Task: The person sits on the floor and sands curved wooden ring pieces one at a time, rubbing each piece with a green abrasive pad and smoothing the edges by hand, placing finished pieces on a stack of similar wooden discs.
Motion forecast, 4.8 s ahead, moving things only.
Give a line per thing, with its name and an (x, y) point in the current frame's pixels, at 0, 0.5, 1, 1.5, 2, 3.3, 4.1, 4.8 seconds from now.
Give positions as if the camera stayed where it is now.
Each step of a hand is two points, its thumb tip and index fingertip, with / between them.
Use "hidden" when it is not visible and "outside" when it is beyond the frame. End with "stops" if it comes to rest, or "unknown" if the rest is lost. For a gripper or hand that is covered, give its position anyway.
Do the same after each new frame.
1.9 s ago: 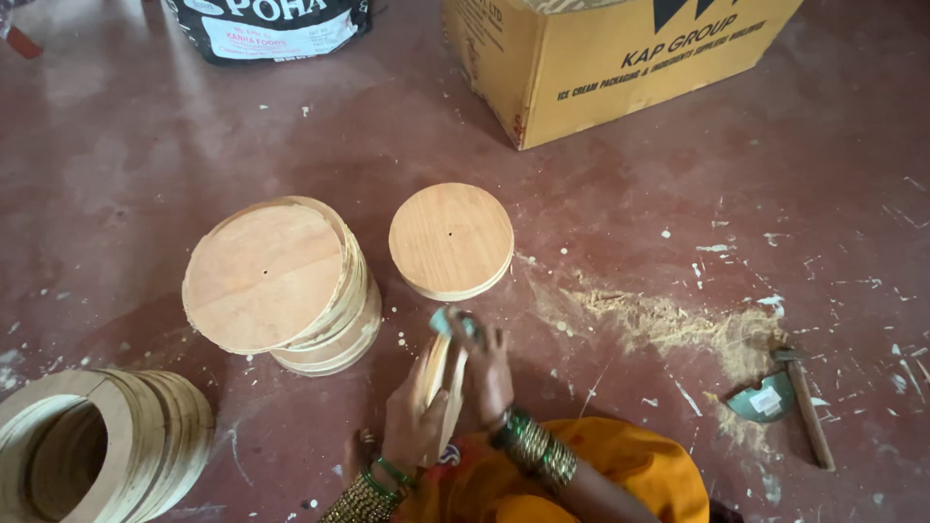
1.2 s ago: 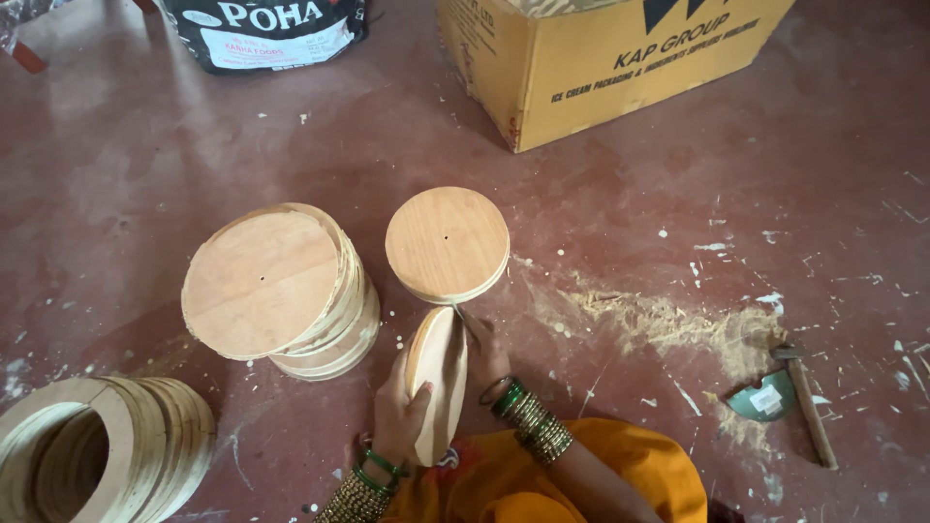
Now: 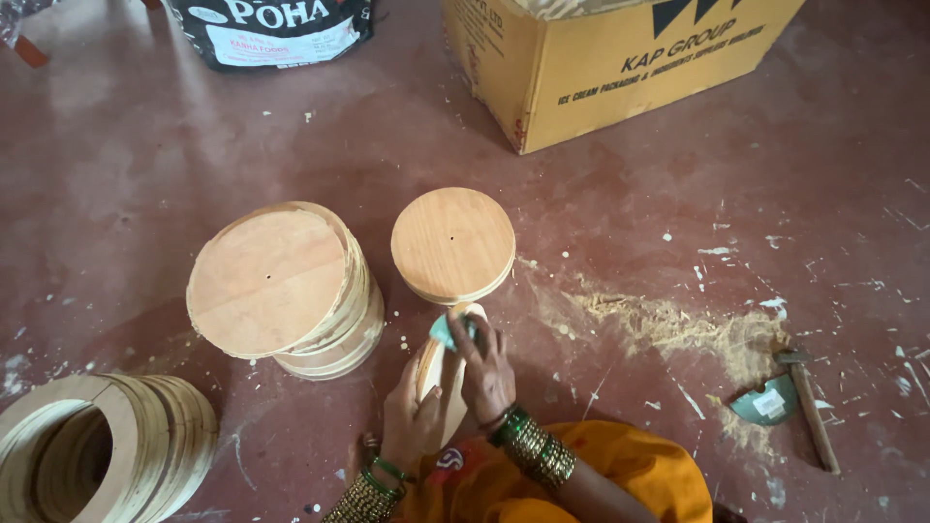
round plywood disc: (448, 369) (445, 372) (444, 374) (446, 394) (446, 377) (382, 335) (445, 241) (445, 238)
green abrasive pad: (449, 331) (444, 343) (444, 343) (531, 312) (463, 322) (522, 308) (560, 301) (560, 300)
left hand: (434, 388)/(424, 351) (435, 386)/(423, 351) (432, 394)/(421, 358) (426, 369)/(441, 343) (440, 383)/(415, 325) (370, 369)/(347, 336) (461, 269)/(492, 248) (437, 304)/(427, 243)
right hand: (479, 360)/(452, 310) (479, 377)/(454, 323) (480, 366)/(462, 315) (536, 319)/(521, 288) (490, 358)/(470, 308) (528, 318)/(520, 287) (558, 304)/(562, 282) (555, 303)/(559, 273)

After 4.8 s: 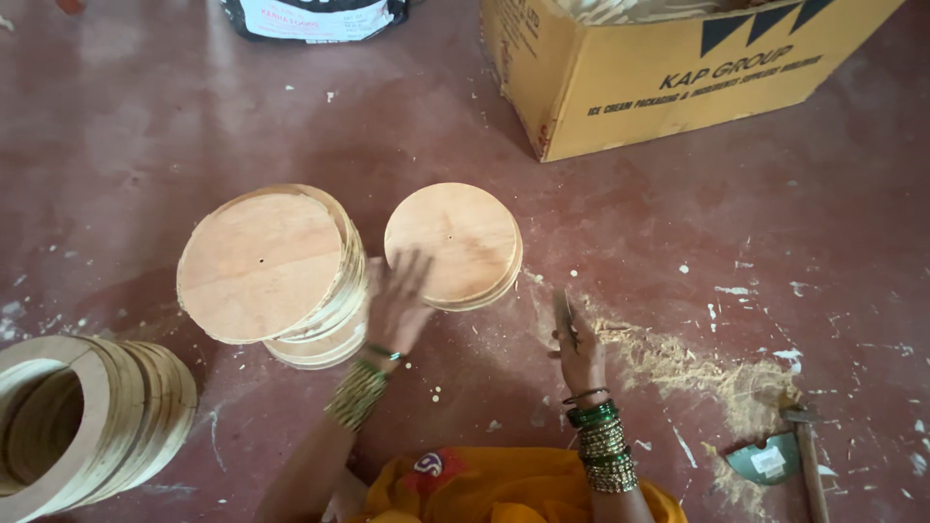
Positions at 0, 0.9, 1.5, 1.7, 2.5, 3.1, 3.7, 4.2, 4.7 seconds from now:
round plywood disc: (260, 266) (230, 237) (447, 372) (455, 371) (462, 370) (469, 365) (467, 367) (457, 363) (464, 368)
green abrasive pad: (562, 318) (548, 318) (525, 325) (494, 328) (489, 358) (514, 331) (529, 328) (489, 333) (498, 335)
left hand: (436, 305)/(432, 242) (229, 289)/(212, 265) (426, 384)/(424, 349) (442, 390)/(441, 343) (451, 392)/(446, 371) (457, 392)/(456, 365) (450, 387)/(442, 365) (448, 382)/(449, 346) (457, 390)/(470, 343)
right hand: (557, 321)/(566, 290) (542, 323)/(547, 285) (522, 333)/(524, 299) (504, 339)/(497, 309) (516, 377)/(483, 342) (527, 346)/(513, 318) (532, 346)/(519, 316) (500, 355)/(495, 320) (512, 356)/(505, 323)

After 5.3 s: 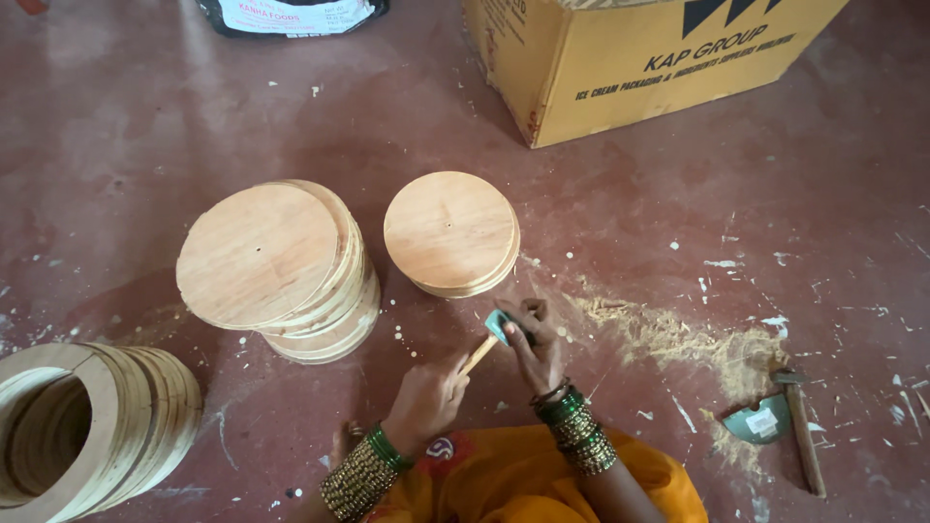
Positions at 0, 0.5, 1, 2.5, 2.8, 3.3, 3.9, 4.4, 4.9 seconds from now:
round plywood disc: (474, 357) (477, 376) (488, 372) (467, 378) (462, 379) (464, 378) (461, 390) (475, 389) (483, 391)
green abrasive pad: (500, 325) (524, 314) (525, 329) (525, 324) (504, 328) (508, 328) (490, 337) (496, 347) (503, 365)
left hand: (468, 379)/(471, 344) (481, 396)/(511, 360) (513, 423)/(509, 354) (450, 335)/(445, 331) (443, 340)/(446, 334) (450, 341)/(455, 332) (464, 374)/(464, 357) (486, 380)/(484, 372) (492, 394)/(484, 391)
right hand: (506, 325)/(502, 303) (535, 305)/(533, 285) (531, 312)/(523, 295) (534, 319)/(524, 299) (510, 326)/(505, 303) (508, 328)/(505, 304) (498, 338)/(497, 308) (493, 341)/(490, 322) (495, 343)/(511, 347)

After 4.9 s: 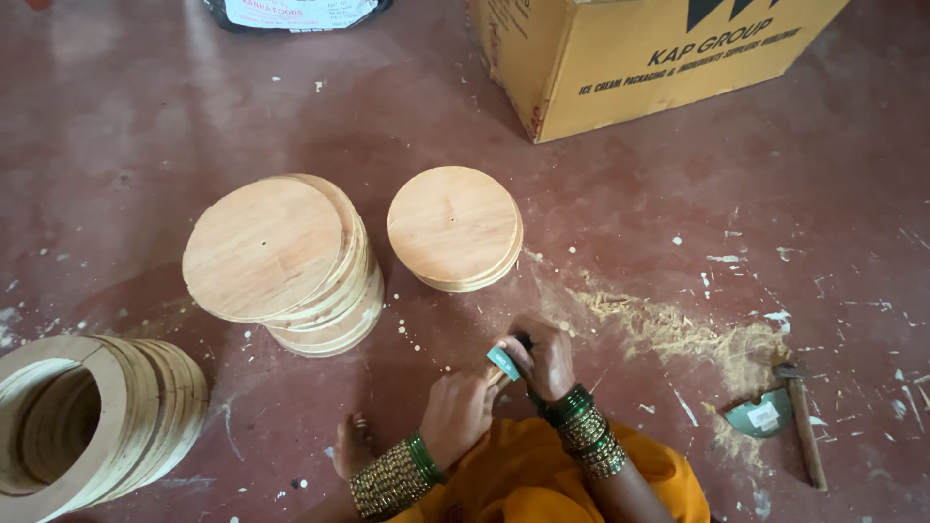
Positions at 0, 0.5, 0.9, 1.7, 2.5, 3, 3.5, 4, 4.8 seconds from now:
green abrasive pad: (506, 359) (510, 363) (510, 362) (514, 354) (564, 334) (506, 368) (523, 364) (509, 372) (551, 338)
left hand: (495, 388)/(487, 385) (491, 385)/(485, 377) (489, 381)/(484, 374) (491, 382)/(485, 365) (492, 394)/(489, 375) (484, 387)/(477, 372) (493, 395)/(490, 384) (485, 385)/(482, 370) (465, 348)/(476, 307)
right hand: (498, 337)/(514, 341) (490, 356)/(515, 343) (493, 338)/(508, 340) (508, 331)/(506, 331) (557, 300)/(538, 314) (492, 342)/(497, 340) (518, 320)/(517, 330) (495, 330)/(503, 336) (557, 296)/(545, 315)

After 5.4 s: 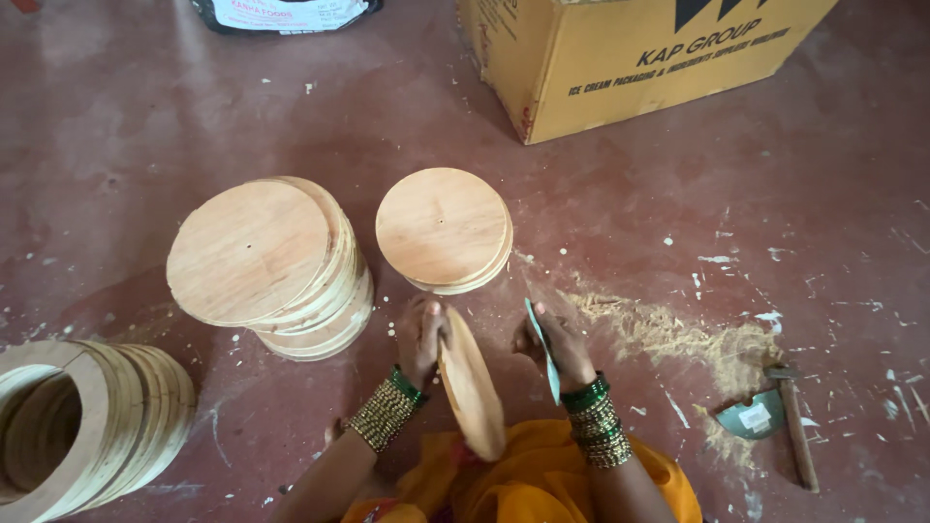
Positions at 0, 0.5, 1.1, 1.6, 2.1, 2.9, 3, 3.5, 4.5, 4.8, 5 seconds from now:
round plywood disc: (469, 384) (467, 361) (470, 367) (483, 380) (473, 372) (474, 389) (477, 384) (474, 355) (467, 374) (477, 384) (484, 381)
green abrasive pad: (543, 350) (510, 367) (517, 369) (551, 360) (512, 366) (531, 373) (547, 351) (533, 334) (516, 356) (531, 363) (555, 338)
left hand: (435, 298)/(449, 311) (457, 306)/(444, 334) (480, 375)/(467, 361) (496, 387)/(483, 371) (485, 380)/(480, 364) (507, 387)/(499, 386) (511, 381)/(500, 371) (478, 362)/(473, 324) (473, 381)/(451, 375) (482, 396)/(467, 388) (482, 394)/(466, 386)
right hand: (539, 306)/(531, 336) (512, 331)/(510, 335) (508, 332)/(515, 332) (543, 317)/(535, 331) (509, 341)/(512, 335) (528, 325)/(525, 324) (550, 307)/(540, 316) (553, 290)/(541, 298) (512, 318)/(521, 328) (514, 316)/(525, 336) (547, 303)/(549, 318)

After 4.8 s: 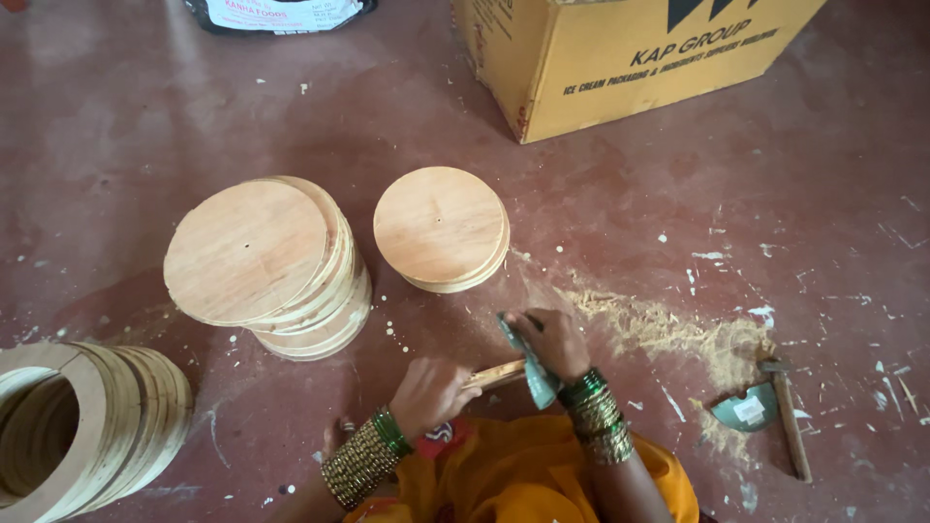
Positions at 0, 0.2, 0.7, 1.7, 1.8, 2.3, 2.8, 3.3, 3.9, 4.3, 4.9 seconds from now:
round plywood disc: (475, 382) (482, 379) (471, 364) (470, 381) (472, 380) (461, 366) (430, 361) (427, 359) (448, 368) (418, 373) (414, 363)
green abrasive pad: (529, 360) (553, 335) (553, 314) (527, 371) (529, 369) (539, 338) (520, 345) (523, 352) (526, 343) (461, 362) (429, 362)
left hand: (480, 393)/(465, 386) (481, 391)/(465, 384) (462, 372)/(441, 361) (474, 392)/(476, 363) (476, 393)/(479, 365) (443, 395)/(465, 358) (439, 404)/(460, 370) (435, 390)/(454, 364) (421, 373)/(434, 353) (400, 325)/(414, 300) (416, 302)/(411, 263)
right hand: (512, 314)/(523, 334) (544, 301)/(546, 315) (561, 297)/(563, 286) (509, 331)/(507, 343) (510, 322)/(509, 340) (540, 308)/(533, 295) (502, 319)/(494, 307) (501, 328)/(501, 319) (512, 324)/(509, 306) (466, 351)/(460, 344) (428, 343)/(431, 328)

